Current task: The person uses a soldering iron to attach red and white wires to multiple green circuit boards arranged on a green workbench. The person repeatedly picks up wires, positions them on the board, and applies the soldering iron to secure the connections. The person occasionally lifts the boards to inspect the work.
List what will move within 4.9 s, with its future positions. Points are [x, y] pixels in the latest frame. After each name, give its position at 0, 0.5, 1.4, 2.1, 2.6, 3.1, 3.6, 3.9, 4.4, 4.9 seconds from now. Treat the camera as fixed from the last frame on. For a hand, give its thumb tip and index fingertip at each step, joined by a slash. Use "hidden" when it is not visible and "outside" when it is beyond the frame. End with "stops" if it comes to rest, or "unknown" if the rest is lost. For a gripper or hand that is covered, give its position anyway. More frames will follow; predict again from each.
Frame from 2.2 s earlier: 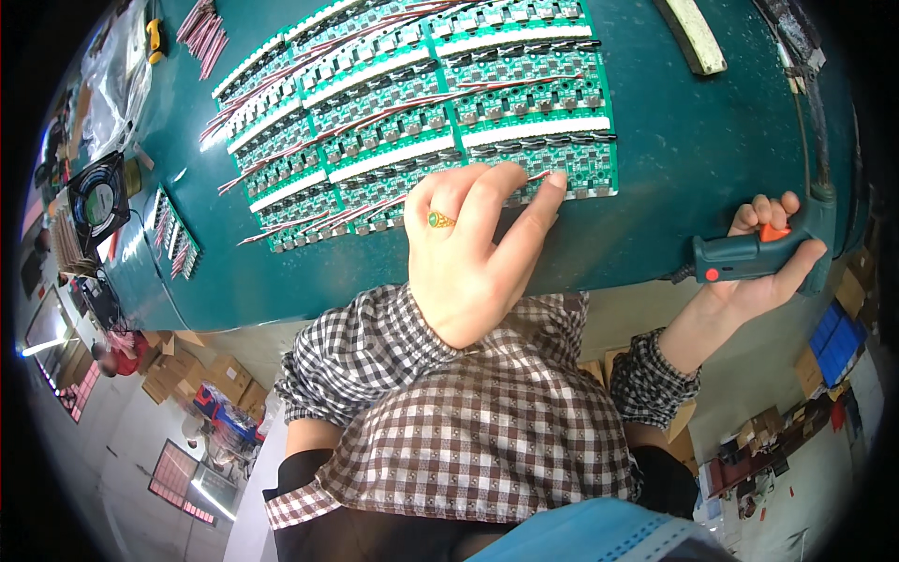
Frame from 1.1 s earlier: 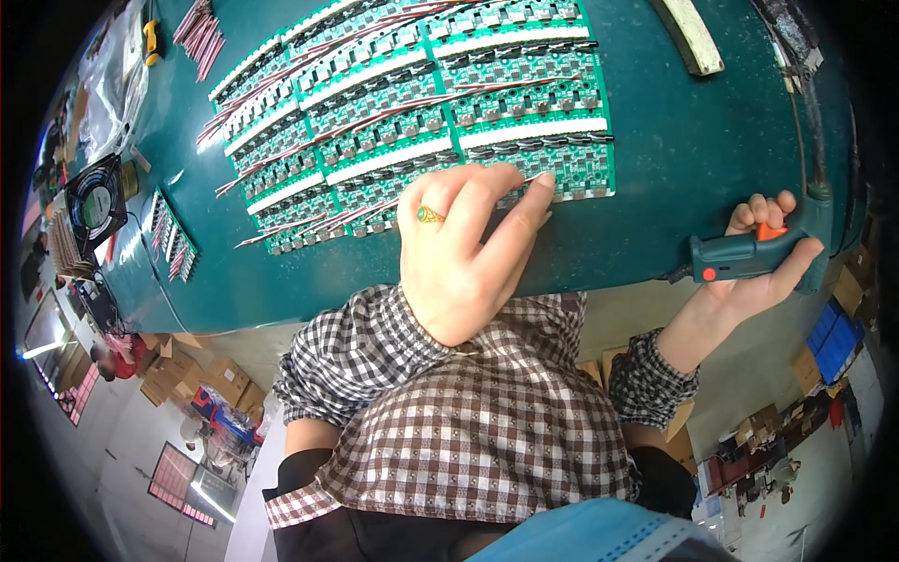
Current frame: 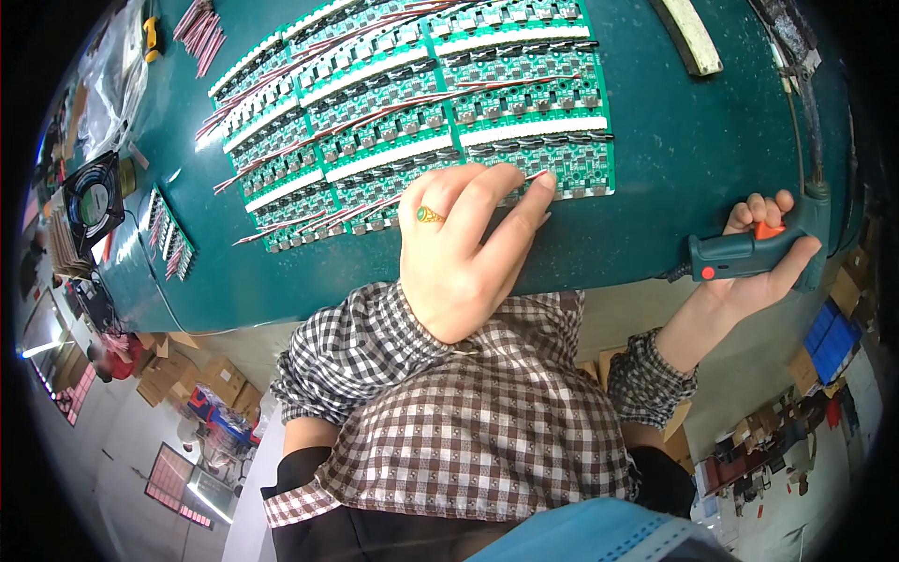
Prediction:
green soldering gun with orange trigger: [809, 222] [809, 221] [809, 218] [811, 220] [811, 222] [811, 220] [810, 232] [797, 203] stops
left hand: [518, 219]/[551, 183] [518, 210]/[548, 182] [524, 198]/[544, 177] [503, 187]/[507, 172] [497, 186]/[499, 178] [453, 184]/[465, 165] [290, 184]/[299, 152] [217, 51]/[203, 54] [199, 44]/[192, 50] [172, 51]/[183, 44]
right hand: [817, 259]/[784, 198] [816, 259]/[784, 199] [815, 251]/[782, 194] [817, 257]/[784, 197] [816, 261]/[785, 199] [816, 256]/[783, 197] [810, 245]/[785, 204] [804, 218]/[776, 183] [794, 218]/[769, 188] [795, 219]/[770, 188]

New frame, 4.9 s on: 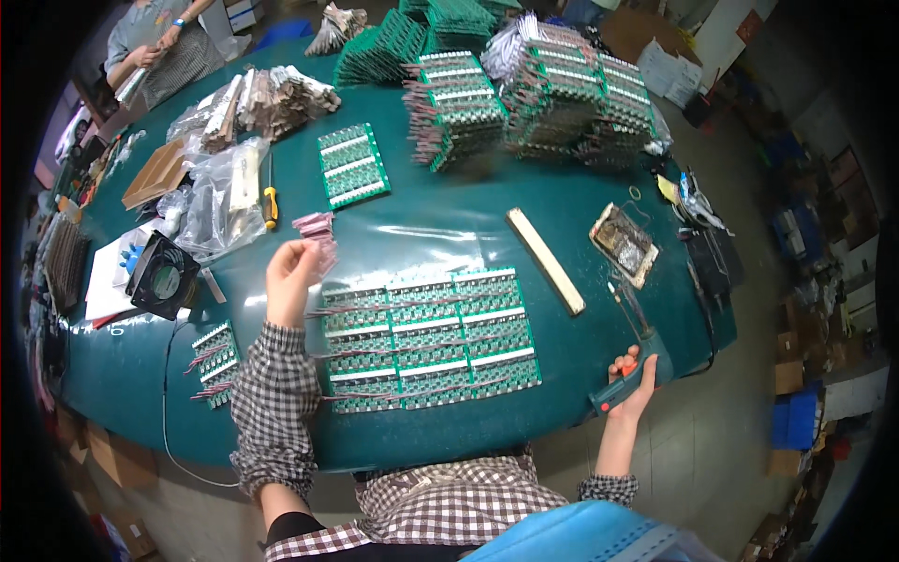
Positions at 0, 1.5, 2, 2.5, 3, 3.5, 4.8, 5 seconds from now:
green soldering gun with orange trigger: [653, 351] [607, 342] [611, 348] [632, 360] [614, 367] [641, 376] [677, 347] [676, 345]
short red and white wire: hidden [552, 375] [555, 383] [557, 391] [555, 397] [491, 391] [544, 399] [593, 397]
left hand: [316, 249]/[318, 248] [540, 387]/[547, 378] [547, 405]/[553, 391] [551, 399]/[547, 394] [549, 401]/[545, 396] [495, 393]/[491, 388] [542, 402]/[542, 397] [585, 402]/[583, 397]
right hand: [656, 355]/[634, 351] [568, 366]/[583, 336] [566, 373]/[587, 342] [597, 376]/[604, 352] [566, 391]/[587, 362] [632, 389]/[618, 374] [686, 359]/[663, 346] [682, 356]/[659, 344]

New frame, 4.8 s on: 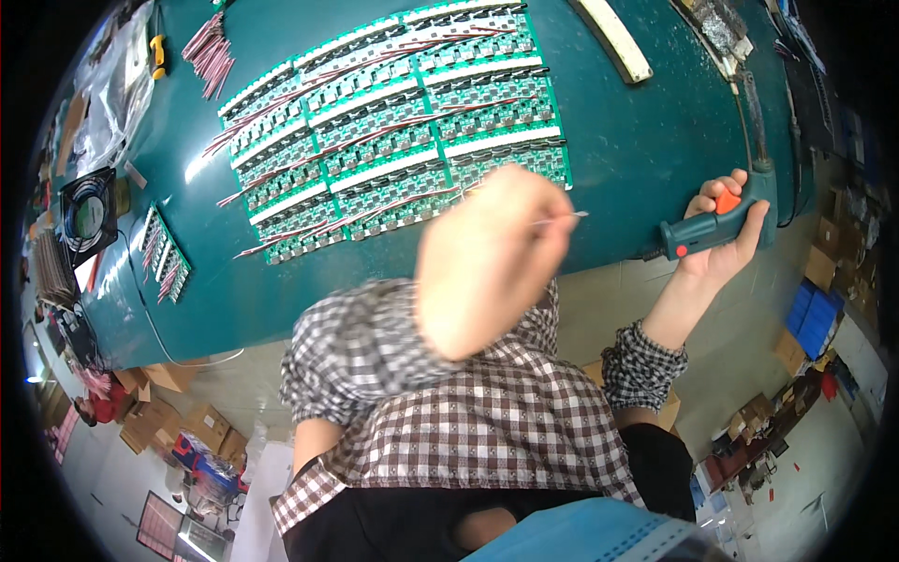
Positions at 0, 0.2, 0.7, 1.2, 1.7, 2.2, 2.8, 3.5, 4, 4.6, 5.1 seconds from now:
green soldering gun with orange trigger: [759, 190] [758, 185] [752, 187] [742, 181] [746, 178] [740, 179] [743, 179] [742, 186] [746, 183] [750, 191] [752, 192]
green circuit board panel with wires: [486, 98] [486, 98] [486, 98] [505, 93] hidden hidden hidden hidden [513, 82] [495, 96] [495, 96]
short red and white wire: [559, 219] [636, 222] [598, 197] stops
left hand: [555, 225]/[555, 219] [623, 226]/[621, 220] [542, 122]/[526, 65] [503, 32]/outside unknown
right hand: [766, 213]/[740, 176] [762, 206]/[735, 170] [753, 203]/[727, 173] [736, 187]/[717, 160] [743, 183]/[721, 158] [738, 183]/[717, 159] [737, 183]/[718, 158] [737, 186]/[717, 161] [746, 194]/[724, 165] [750, 208]/[728, 175] [752, 209]/[728, 175]

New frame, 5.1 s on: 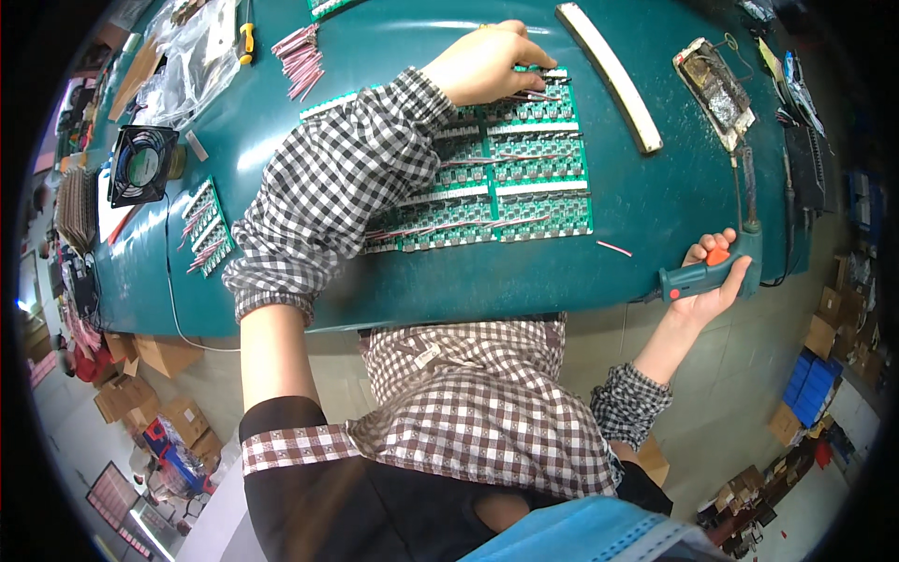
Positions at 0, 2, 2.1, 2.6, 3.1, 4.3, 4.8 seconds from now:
green soldering gun with orange trigger: [749, 247] [661, 231] [661, 232] [718, 281] [708, 308] [677, 327] [675, 334]
short red and white wire: [614, 249] [517, 237] [526, 233] [531, 227] [536, 221] stops
left hand: [542, 82]/[553, 63] [529, 235]/[528, 226] [528, 228]/[529, 219] [531, 217]/[526, 212] [537, 219]/[533, 215] stops
right hand: [749, 262]/[729, 233] [648, 256]/[627, 221] [649, 257]/[627, 221] [710, 305]/[685, 261] [694, 333]/[680, 298] [642, 354]/[646, 332] [631, 360]/[660, 318]

